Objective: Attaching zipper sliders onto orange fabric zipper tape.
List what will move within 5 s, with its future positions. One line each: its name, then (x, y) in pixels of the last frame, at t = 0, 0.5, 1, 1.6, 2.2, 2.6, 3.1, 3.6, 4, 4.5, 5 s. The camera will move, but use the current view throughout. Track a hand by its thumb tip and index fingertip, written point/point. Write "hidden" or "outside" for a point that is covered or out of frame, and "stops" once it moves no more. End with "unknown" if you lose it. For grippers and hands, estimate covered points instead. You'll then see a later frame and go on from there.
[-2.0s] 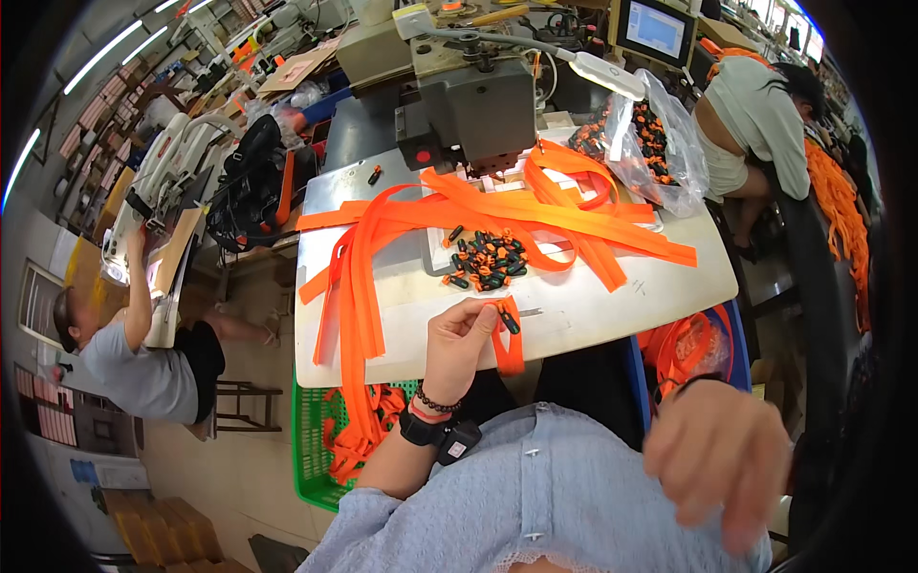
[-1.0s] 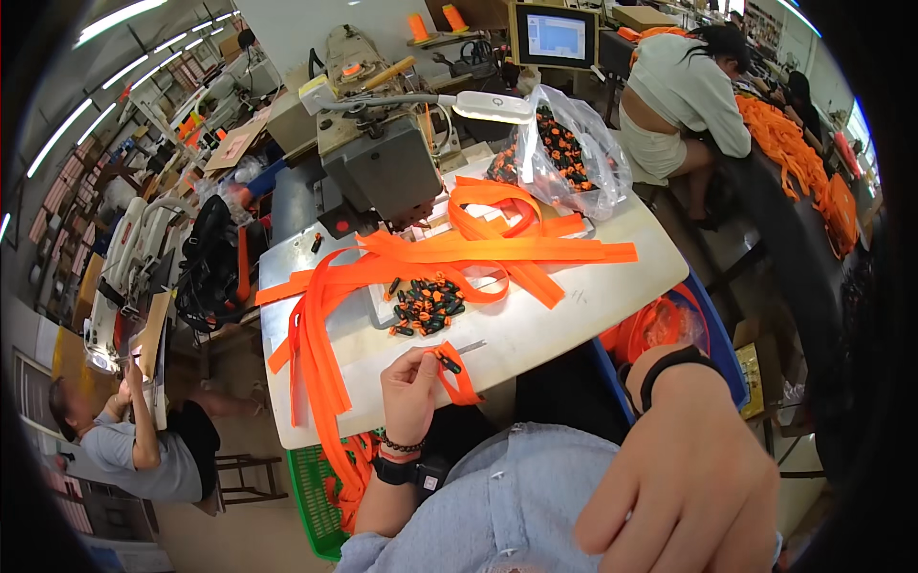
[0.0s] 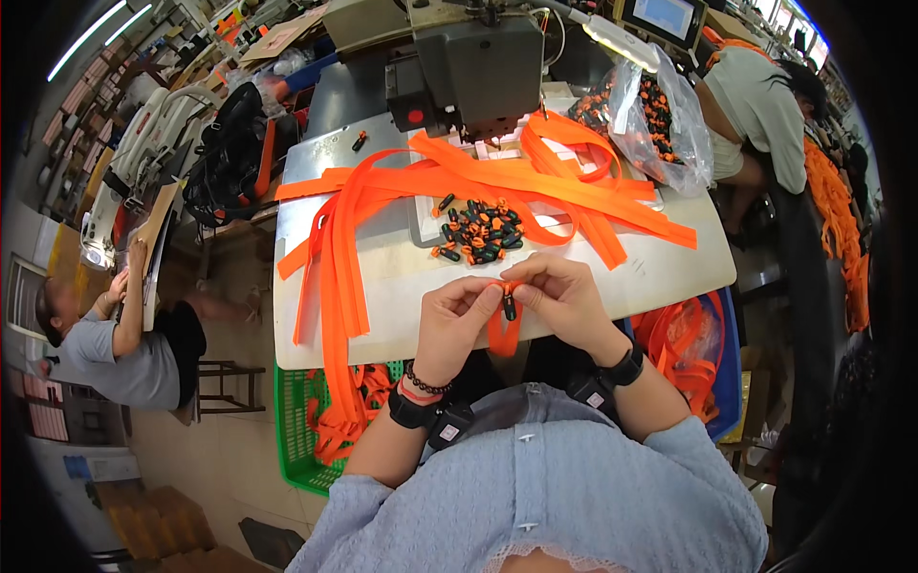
right hand: (517, 294)/(506, 272) (509, 289)/(504, 260) (508, 292)/(505, 253) (511, 290)/(499, 271) (509, 290)/(498, 275) stops

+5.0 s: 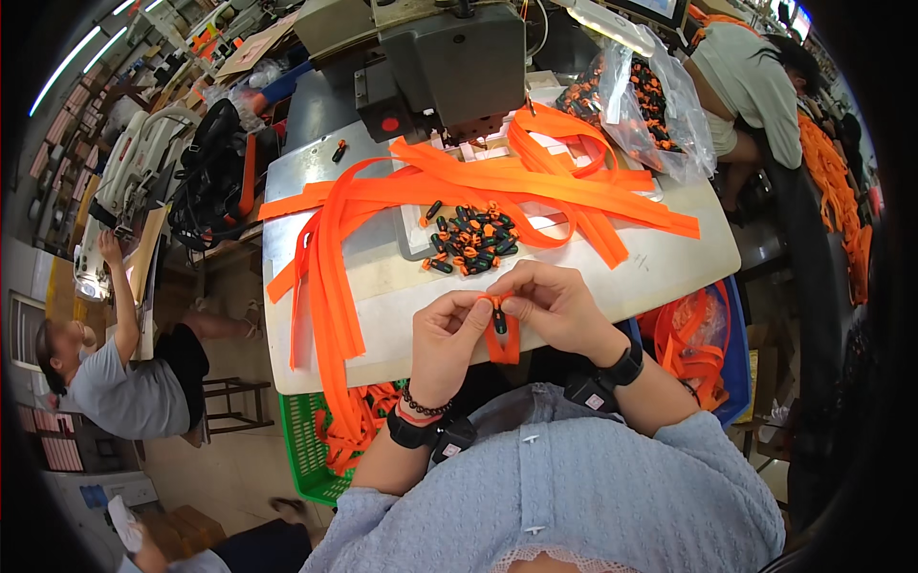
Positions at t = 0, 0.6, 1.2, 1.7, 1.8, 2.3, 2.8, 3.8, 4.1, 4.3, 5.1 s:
right hand: (507, 308)/(495, 291) (507, 307)/(495, 293) (510, 308)/(497, 285) (508, 312)/(500, 305) (506, 309)/(497, 298) (508, 311)/(500, 300) (515, 296)/(507, 275) (513, 301)/(501, 286) (512, 302)/(504, 290) (513, 302)/(504, 284) (511, 319)/(511, 276)

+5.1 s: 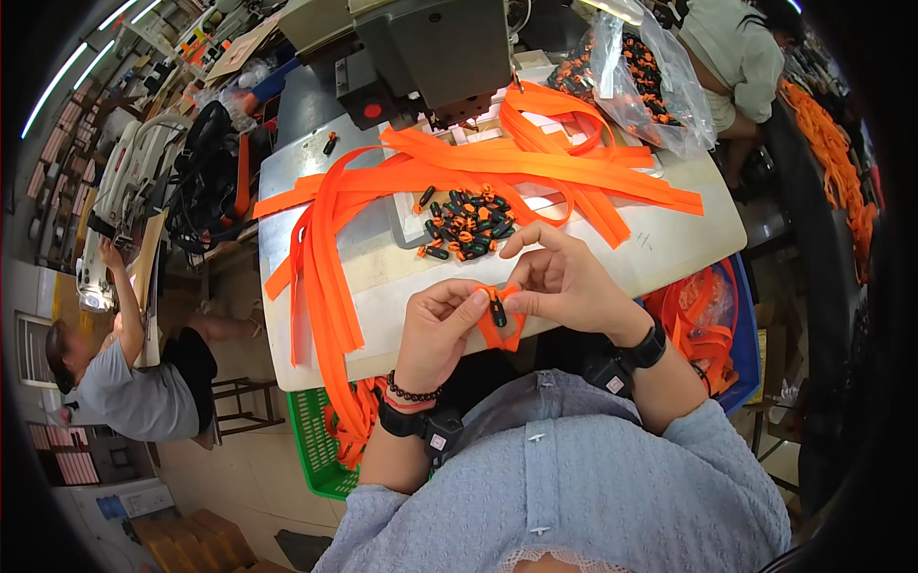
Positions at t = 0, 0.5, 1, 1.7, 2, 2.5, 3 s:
left hand: (478, 298)/(487, 292) (492, 304)/(499, 299) stops
right hand: (510, 305)/(507, 260) (515, 309)/(511, 267) (515, 304)/(500, 289) (513, 298)/(504, 286) (510, 291)/(502, 284) (510, 295)/(499, 279) (509, 297)/(502, 290)

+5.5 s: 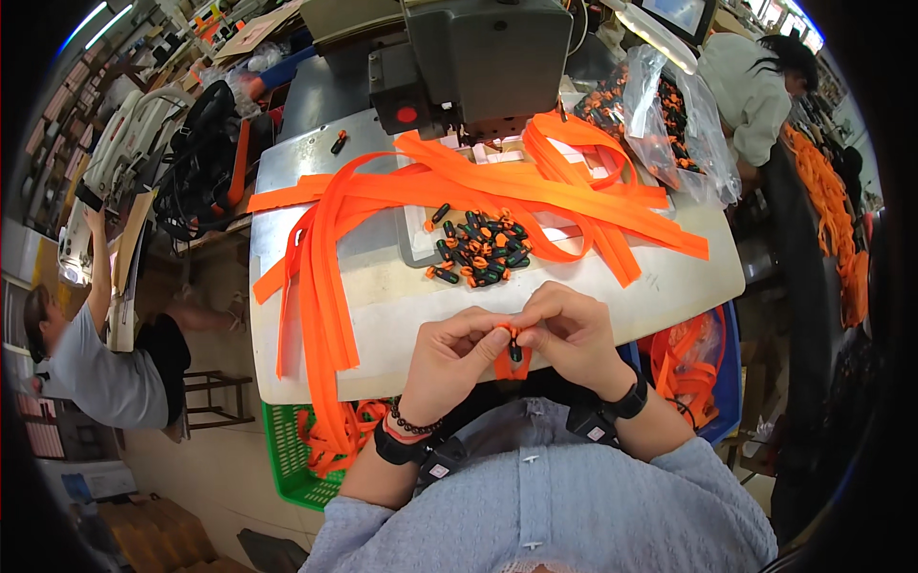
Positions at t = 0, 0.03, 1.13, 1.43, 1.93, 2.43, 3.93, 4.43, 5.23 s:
orange zipper tape: (511, 367) (510, 367) (535, 336) (530, 331) (515, 328) (523, 341) (518, 354) stops
zipper slider with black pull: (515, 348) (515, 348) (542, 352) (540, 350) (524, 332) (528, 321) (520, 325) (518, 332) (526, 336)
left hand: (505, 334)/(517, 320) (506, 334)/(518, 321) (530, 344)/(522, 334) (531, 344)/(528, 337) (505, 318)/(507, 316) (514, 328)/(514, 300) (506, 321)/(512, 309) (502, 318)/(508, 309) (524, 332)/(516, 326)
right hand: (519, 340)/(517, 323) (519, 339)/(518, 324) (535, 303)/(536, 309) (551, 282)/(536, 292) (520, 317)/(518, 303) (532, 303)/(528, 294) (530, 319)/(518, 302) (523, 316)/(517, 302) (529, 303)/(530, 305)

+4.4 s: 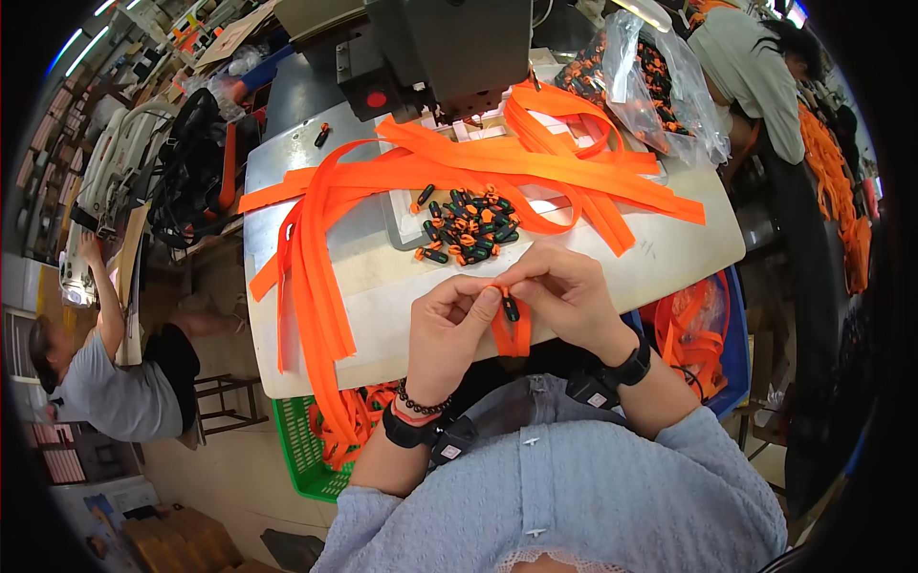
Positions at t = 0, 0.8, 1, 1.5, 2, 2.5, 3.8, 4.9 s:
orange zipper tape: (512, 334) (517, 329) (532, 294) (524, 293) (495, 352) (436, 365) (480, 332) (474, 294)
zipper slider with black pull: (511, 307) (520, 310) (544, 332) (535, 336) (462, 339) hidden hidden hidden
left hand: (494, 294)/(500, 284) (517, 306)/(510, 300) (533, 324)/(525, 321) (531, 318)/(530, 323) (405, 314)/(437, 311) (272, 422)/(287, 427) (464, 290)/(479, 291) (477, 291)/(475, 271)
right hand: (514, 290)/(507, 276) (520, 276)/(522, 279) (538, 241)/(533, 249) (531, 259)/(525, 266) (539, 392)/(502, 376) (646, 272)/(644, 268) (507, 323)/(511, 315) (534, 279)/(521, 256)

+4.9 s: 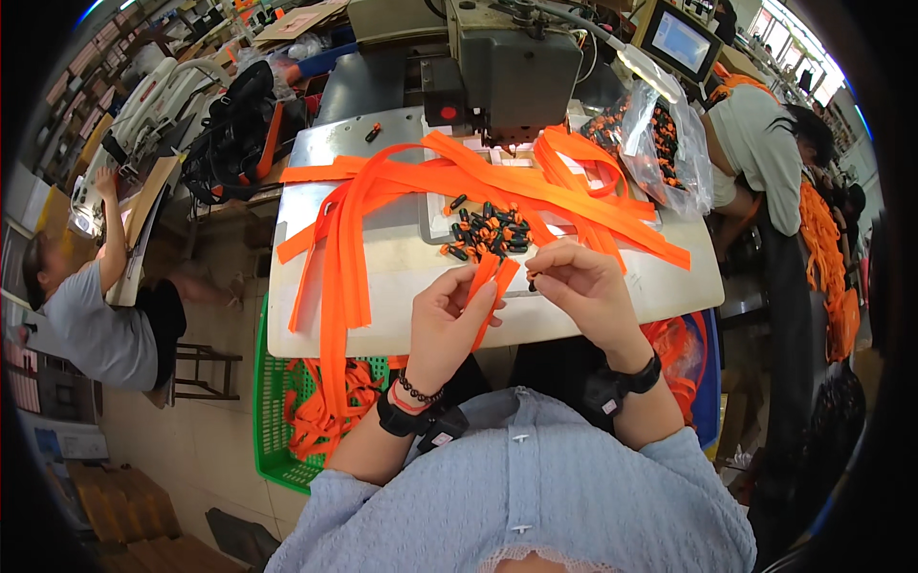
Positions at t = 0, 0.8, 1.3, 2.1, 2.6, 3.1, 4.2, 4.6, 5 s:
orange zipper tape: (488, 291) (505, 298) (506, 302) (496, 320) (501, 330) (499, 332) (505, 335) (509, 331) (509, 341)
zipper slider with black pull: (532, 281) (525, 282) (521, 286) (446, 287) (487, 303) (503, 307) (519, 313) (525, 311) (522, 321)
left hand: (491, 287)/(491, 272) (507, 295)/(506, 280) (509, 298)/(511, 284) (439, 278)/(459, 272) (478, 288)/(496, 280) (492, 295)/(503, 285) (507, 295)/(518, 293) (509, 300)/(518, 289) (508, 307)/(514, 294)
right hand: (541, 283)/(534, 262) (541, 287)/(535, 273) (537, 296)/(534, 273) (551, 272)/(543, 281) (519, 304)/(519, 302) (525, 301)/(525, 276) (530, 300)/(528, 283) (540, 297)/(540, 272) (535, 312)/(534, 288)

